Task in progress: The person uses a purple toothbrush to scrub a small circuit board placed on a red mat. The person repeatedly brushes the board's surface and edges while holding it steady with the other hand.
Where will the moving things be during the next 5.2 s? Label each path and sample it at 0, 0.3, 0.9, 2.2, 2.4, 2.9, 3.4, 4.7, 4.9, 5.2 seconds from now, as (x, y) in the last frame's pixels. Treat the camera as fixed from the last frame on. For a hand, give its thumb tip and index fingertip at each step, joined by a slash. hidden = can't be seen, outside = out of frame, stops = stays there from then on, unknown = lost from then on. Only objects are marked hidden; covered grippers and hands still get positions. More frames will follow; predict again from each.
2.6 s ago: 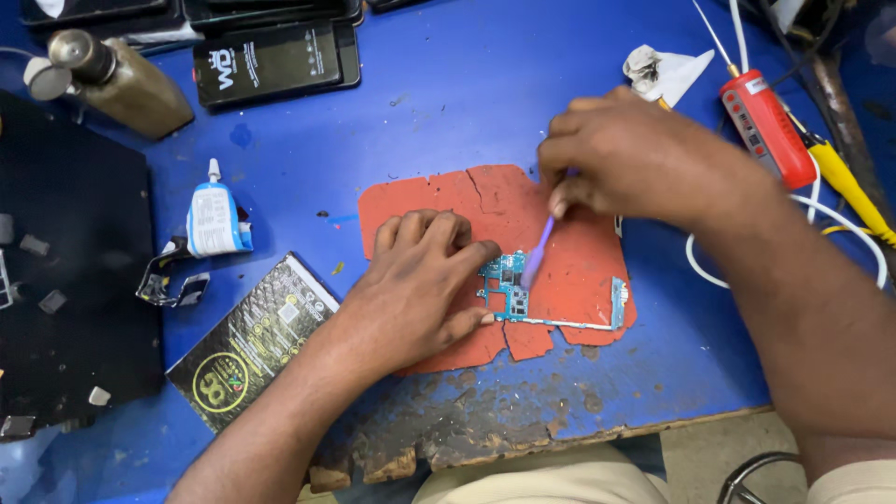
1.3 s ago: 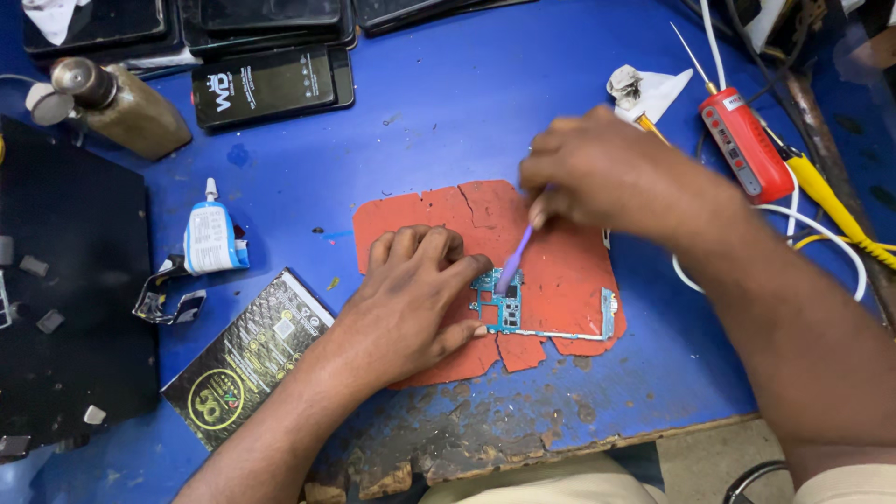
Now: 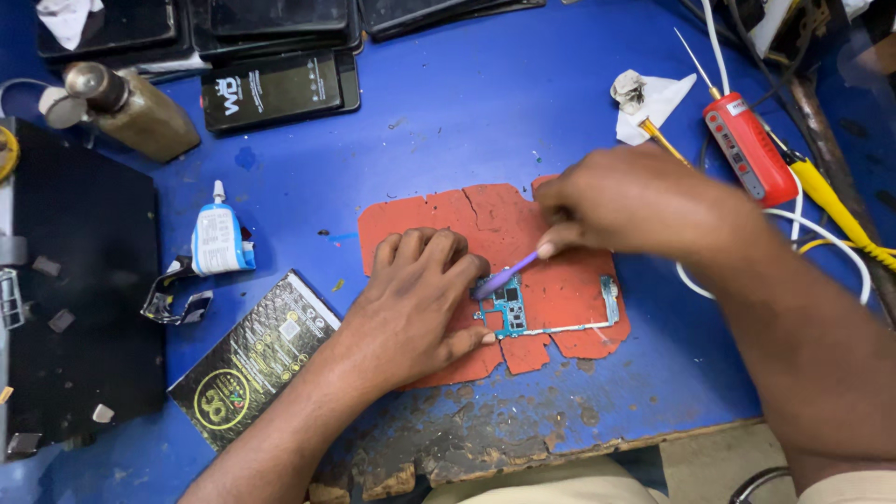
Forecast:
purple toothbrush: (528, 262) (527, 264) (528, 262) (544, 253) (533, 262) (535, 261) (524, 271) (524, 271) (547, 258) (533, 264)
right hand: (541, 256)/(562, 223) (546, 258)/(573, 225) (545, 257)/(574, 220) (551, 258)/(576, 226) (548, 262)/(572, 228) (546, 263)/(575, 231) stops

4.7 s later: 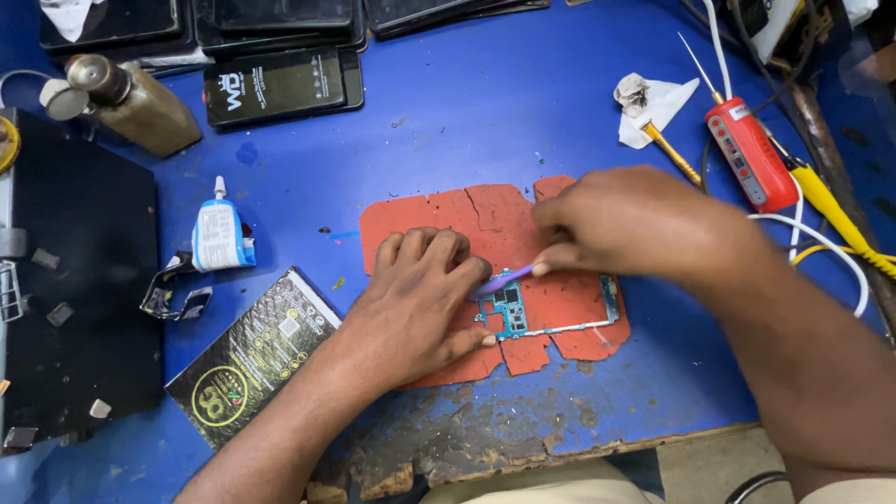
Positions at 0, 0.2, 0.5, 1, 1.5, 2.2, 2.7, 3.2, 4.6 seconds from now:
purple toothbrush: (524, 272) (547, 259) (532, 265) (542, 259) (522, 273) (519, 274) (542, 258) (541, 256) (552, 251)

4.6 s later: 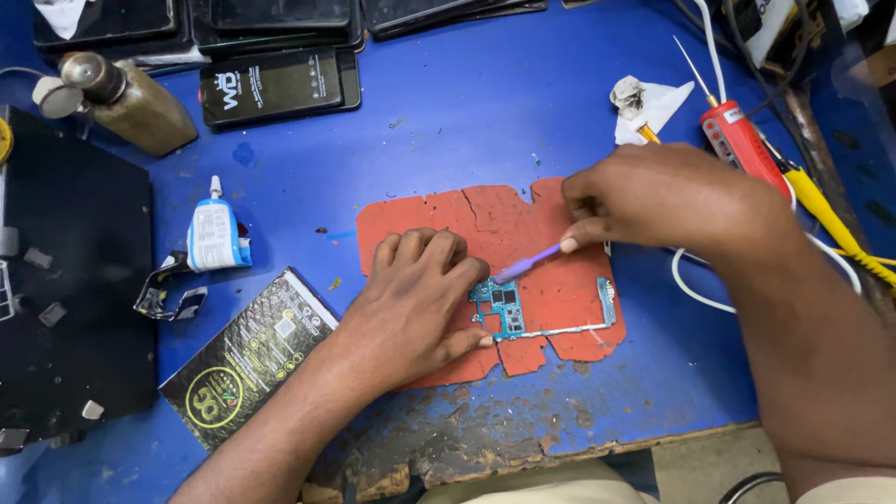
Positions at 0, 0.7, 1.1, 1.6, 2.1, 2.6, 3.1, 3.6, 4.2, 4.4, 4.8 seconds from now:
purple toothbrush: (549, 252) (528, 252) (567, 194) (518, 274) (503, 293) (521, 255) (502, 307) (523, 257) (505, 293) (527, 245) (515, 266)
small blue circuit board: (504, 308) (504, 306) (502, 303) (490, 311) stops
left hand: (485, 347)/(478, 271) (484, 344)/(476, 274) (483, 349)/(478, 269) (467, 350)/(475, 276) stops
right hand: (549, 259)/(570, 231) (549, 245)/(562, 221) (582, 193)/(592, 157) (524, 273)/(531, 238) (524, 258)/(523, 242) (515, 259)/(521, 234) (522, 273)/(513, 261) (527, 257)/(530, 236) (533, 261)/(529, 243) (530, 249)/(527, 230) (529, 255)/(525, 234)

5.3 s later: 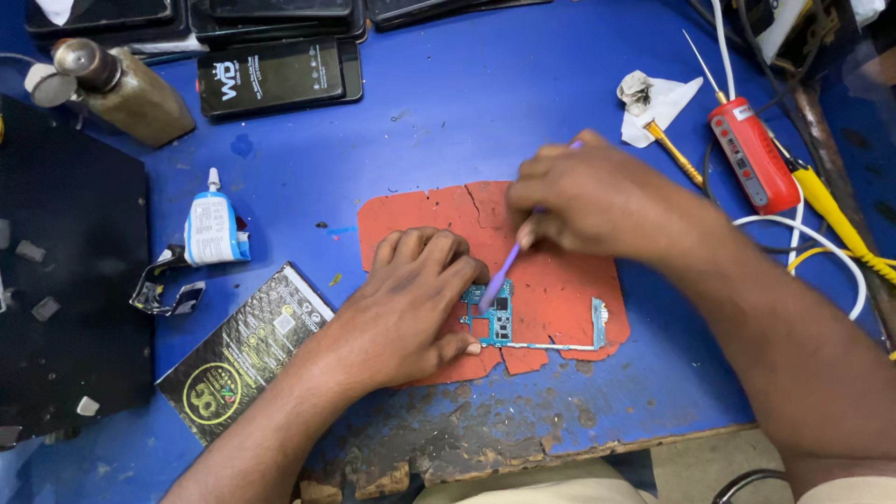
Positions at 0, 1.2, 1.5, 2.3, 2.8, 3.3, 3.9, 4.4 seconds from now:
purple toothbrush: (514, 252) (508, 290) (517, 270) (507, 294) (532, 247) (517, 273) (535, 242) (515, 275)
right hand: (521, 252)/(523, 230) (530, 261)/(522, 244) (534, 255)/(530, 239) (535, 265)/(529, 247) (531, 254)/(525, 235) (537, 255)/(530, 236) (531, 254)/(528, 231) (539, 255)/(531, 237)

